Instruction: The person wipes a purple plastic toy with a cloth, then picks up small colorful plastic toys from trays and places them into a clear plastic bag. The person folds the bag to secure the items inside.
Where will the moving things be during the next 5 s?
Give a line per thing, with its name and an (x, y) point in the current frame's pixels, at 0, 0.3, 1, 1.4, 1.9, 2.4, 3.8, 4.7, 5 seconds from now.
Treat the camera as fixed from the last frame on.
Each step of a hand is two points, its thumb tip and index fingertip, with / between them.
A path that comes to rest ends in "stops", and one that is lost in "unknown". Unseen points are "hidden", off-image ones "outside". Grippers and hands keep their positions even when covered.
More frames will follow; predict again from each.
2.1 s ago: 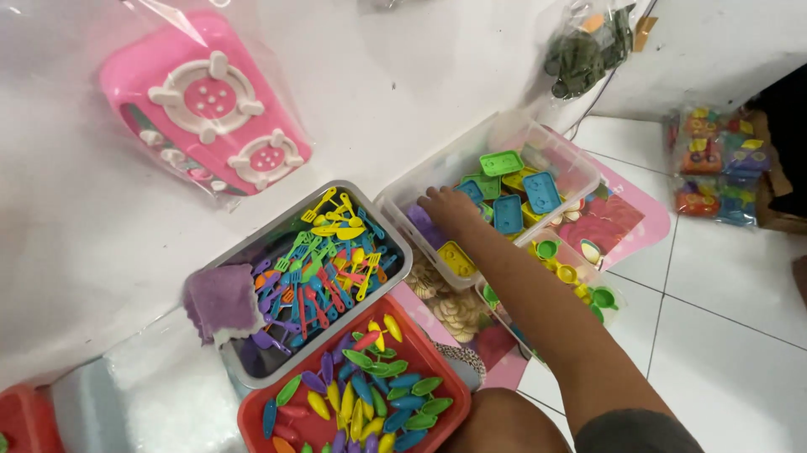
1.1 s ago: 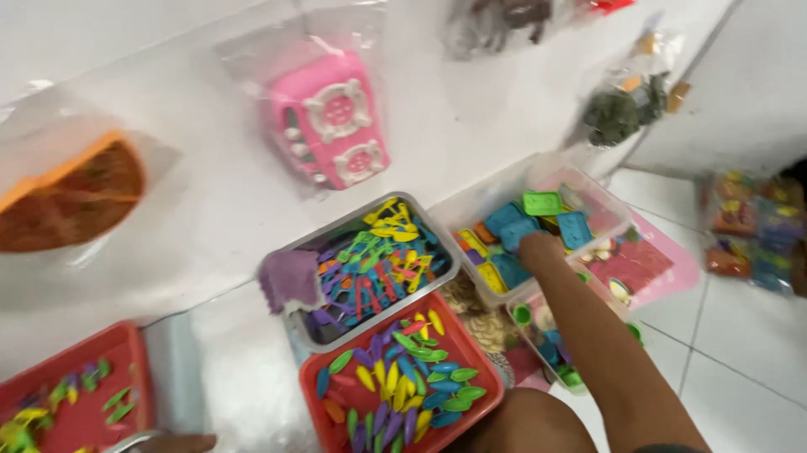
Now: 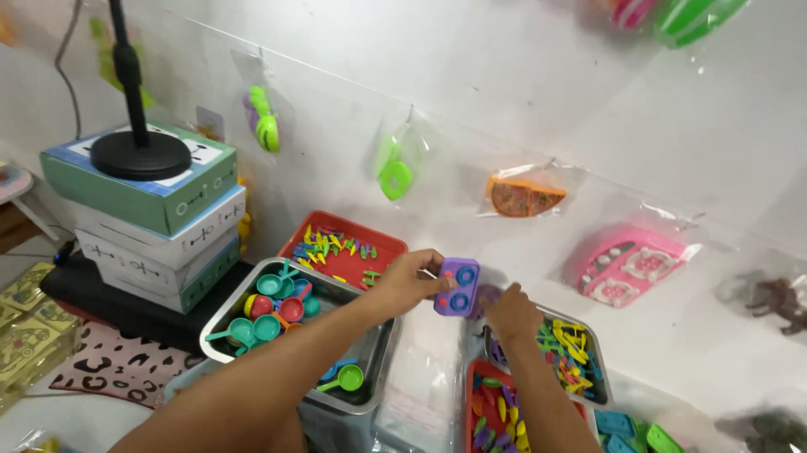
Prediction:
purple toy stove: (456, 287) (454, 277) (469, 288) (487, 285) (476, 273) (478, 279) (486, 279) (491, 278) (493, 278)
purple cloth: (487, 301) (488, 294) (489, 292) (493, 304) (497, 297) (495, 298) (469, 305) (477, 306) (465, 312)
left hand: (455, 284)/(452, 273) (451, 270)/(447, 263) (473, 288)/(477, 262) (483, 286)/(492, 252) (470, 271)/(473, 239) (476, 277)/(481, 246) (474, 264)/(492, 252) (491, 272)/(506, 297) (491, 250)/(511, 270)
right hand: (479, 297)/(511, 296) (498, 292)/(504, 303) (500, 303)/(502, 295) (498, 309)/(497, 306) (502, 309)/(495, 304) (501, 310)/(496, 301) (468, 320)/(481, 285) (477, 323)/(492, 284) (467, 334)/(482, 288)

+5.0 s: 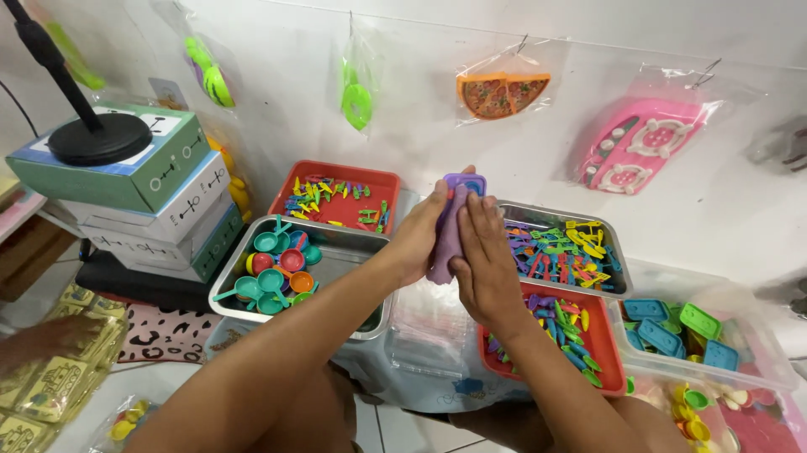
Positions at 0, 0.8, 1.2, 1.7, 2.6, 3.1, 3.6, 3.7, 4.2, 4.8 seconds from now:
purple toy stove: (463, 195) (452, 225) (446, 198) (449, 204) (458, 193) (463, 206) (460, 201) (462, 201) (462, 204) (472, 210)
purple cloth: (449, 237) (466, 245) (459, 220) (470, 215) (492, 226) (522, 218) (496, 225) (496, 228) (498, 226) (500, 236)
left hand: (452, 165)/(482, 183) (457, 203)/(440, 246) (444, 187)/(453, 174) (447, 193)/(457, 169) (460, 196)/(449, 188) (465, 206)/(450, 194) (470, 206)/(452, 196) (471, 211)/(451, 196) (477, 216)/(469, 195) (476, 217)/(471, 204)
right hand: (449, 258)/(458, 208) (481, 228)/(477, 210) (450, 246)/(478, 195) (465, 235)/(479, 188) (458, 233)/(495, 194) (515, 202)/(514, 198) (463, 231)/(506, 193) (469, 229)/(509, 193) (473, 227)/(506, 195) (495, 230)/(495, 212)

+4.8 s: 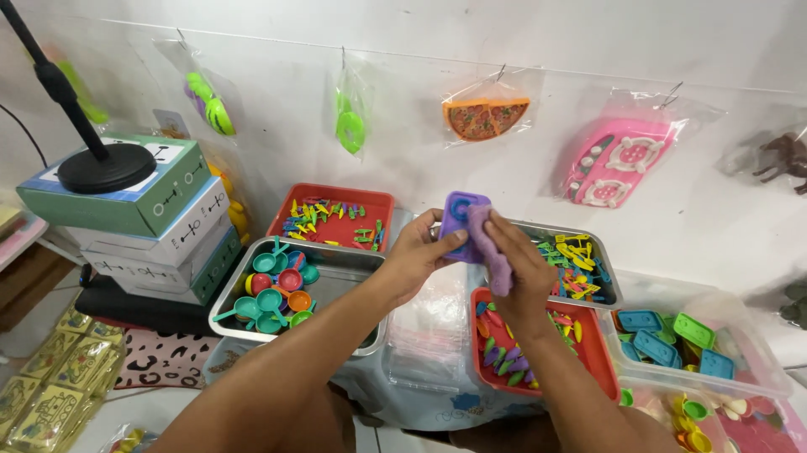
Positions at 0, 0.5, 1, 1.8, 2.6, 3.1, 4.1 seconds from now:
purple toy stove: (463, 225) (449, 215) (462, 219) hidden (426, 289) (429, 255) (444, 258)
purple cloth: (489, 249) (463, 262) (470, 256) (434, 272) (445, 279) (432, 295) (538, 268)
left hand: (467, 232)/(462, 219) (453, 224)/(450, 201) (457, 227)/(464, 211) (416, 248)/(442, 233) (406, 246)/(434, 238) (402, 249)/(459, 251) (468, 260)/(437, 241)
right hand: (485, 244)/(484, 226) (457, 263)/(456, 238) (462, 258)/(460, 238) (425, 288)/(431, 247) (450, 287)/(446, 264) (437, 314)/(422, 281) (564, 264)/(558, 264)

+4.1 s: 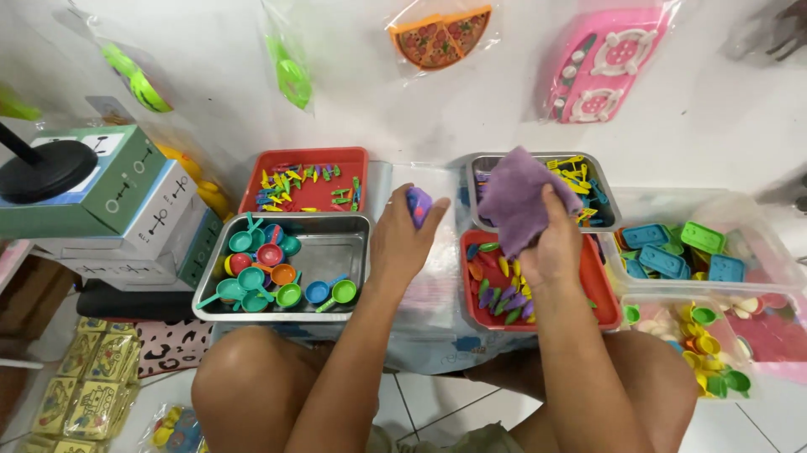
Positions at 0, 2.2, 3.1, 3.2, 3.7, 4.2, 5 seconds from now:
purple toy stove: (419, 206) (412, 235) stops
purple cloth: (521, 200) (390, 218) (450, 215) (454, 223) (432, 234) (465, 205) (470, 197)
small green toy pot: hidden (728, 311) (450, 196) (449, 202) (445, 231) (479, 192) (495, 175)
left hand: (444, 205)/(411, 189) (388, 216)/(386, 200) (442, 207)/(452, 186) (454, 204)/(457, 202) (433, 213)/(450, 215) (460, 210)/(460, 173) (470, 225)/(471, 165)
right hand: (547, 192)/(541, 193) (716, 318)/(727, 316) (445, 213)/(445, 179) (450, 216)/(452, 187) (444, 236)/(439, 217) (458, 212)/(478, 173) (479, 197)/(491, 156)

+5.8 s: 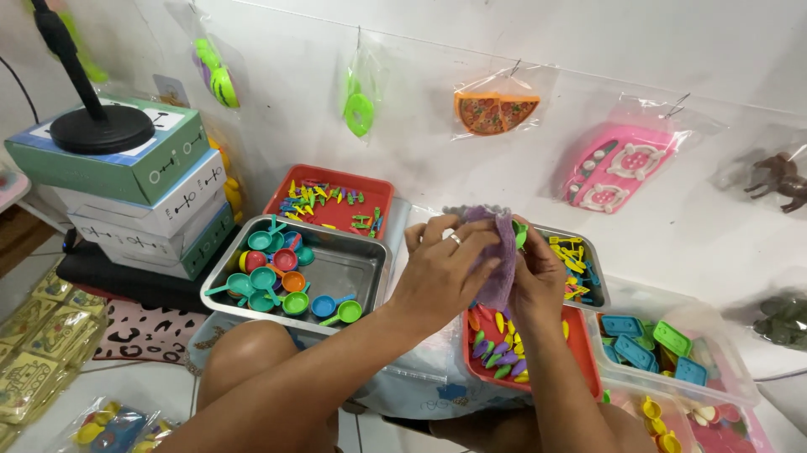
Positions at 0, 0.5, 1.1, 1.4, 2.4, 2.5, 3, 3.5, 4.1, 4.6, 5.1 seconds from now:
purple cloth: (494, 255) (502, 243) (492, 248) (489, 277) (473, 279) (471, 290) (443, 252) (402, 199) (423, 226) (431, 227) (412, 210)
small green toy pot: (520, 234) (523, 237) (519, 244) (514, 243) (485, 249) (480, 250) (486, 245) (432, 241) hidden hidden (431, 247)
left hand: (493, 260)/(499, 237) (513, 290)/(507, 225) (518, 292)/(506, 241) (480, 247)/(507, 247) (462, 239)/(476, 245) (464, 237)/(480, 251) (432, 222)/(444, 233) (412, 193)/(401, 191) (425, 216)/(418, 208) (428, 218)/(428, 215) (413, 199)/(412, 196)
right hand: (503, 251)/(513, 223) (507, 254)/(528, 224) (503, 259)/(525, 226) (495, 259)/(515, 227) (475, 260)/(495, 248) (467, 265)/(484, 242) (470, 259)/(482, 228) (422, 245)/(436, 233) (496, 288)/(495, 286) (504, 272)/(508, 260) (510, 272)/(513, 267)

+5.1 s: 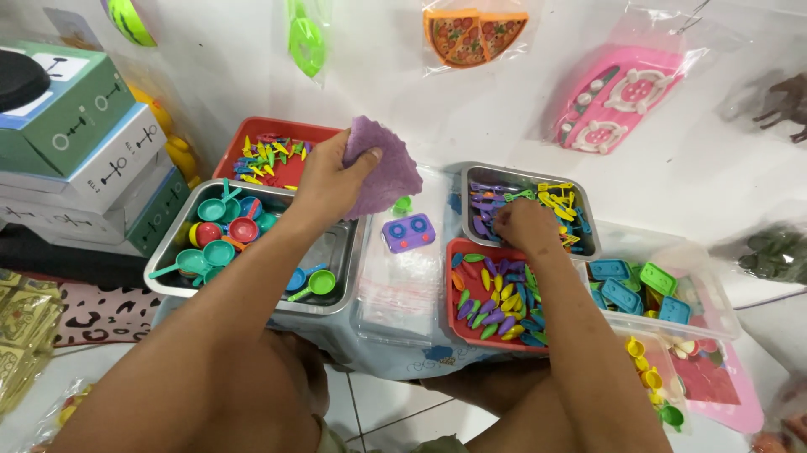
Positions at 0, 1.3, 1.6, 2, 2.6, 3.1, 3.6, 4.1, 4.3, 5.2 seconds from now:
purple cloth: (381, 169) (385, 173) (385, 175) (386, 173) (389, 175) (392, 182) (395, 184) (409, 195) (437, 222) (433, 220)
blue toy utensil set: hidden hidden hidden hidden hidden hidden hidden (537, 172) (487, 206) (453, 206)
left hand: (380, 155)/(380, 151) (380, 160)/(380, 157) (382, 163)/(383, 159) (380, 163)/(382, 158) (385, 168)/(386, 165) (390, 173)/(390, 169) (393, 178)/(392, 174) (400, 165)/(410, 175) (444, 176)/(456, 189) (435, 189)/(439, 221)
right hand: (497, 227)/(500, 221) (538, 208)/(539, 197) (514, 225)/(519, 214) (530, 209)/(538, 199) (558, 194)/(564, 183) (562, 180)/(573, 171) (557, 186)/(566, 169) (558, 166)/(566, 145) (506, 193)/(518, 174) (438, 217)/(451, 196)

